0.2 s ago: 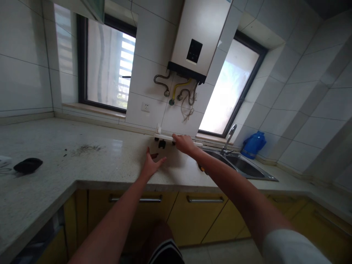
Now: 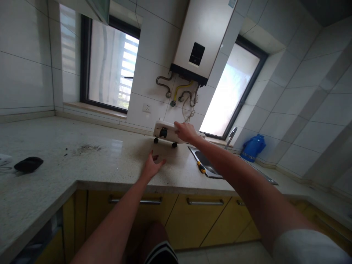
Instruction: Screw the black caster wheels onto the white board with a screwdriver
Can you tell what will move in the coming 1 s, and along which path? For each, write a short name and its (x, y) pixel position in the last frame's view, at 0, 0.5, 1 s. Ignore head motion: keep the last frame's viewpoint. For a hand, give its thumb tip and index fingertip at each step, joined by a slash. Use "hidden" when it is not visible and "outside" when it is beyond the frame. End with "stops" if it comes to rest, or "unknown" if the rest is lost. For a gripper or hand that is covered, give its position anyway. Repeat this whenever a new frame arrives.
white board with black caster wheels: (173, 133) (172, 122) (174, 92)
left hand: (165, 158)/(152, 149) (160, 156)/(157, 154) (139, 140)/(145, 136)
right hand: (176, 132)/(175, 126) (180, 112)/(181, 102) (215, 66)/(215, 43)

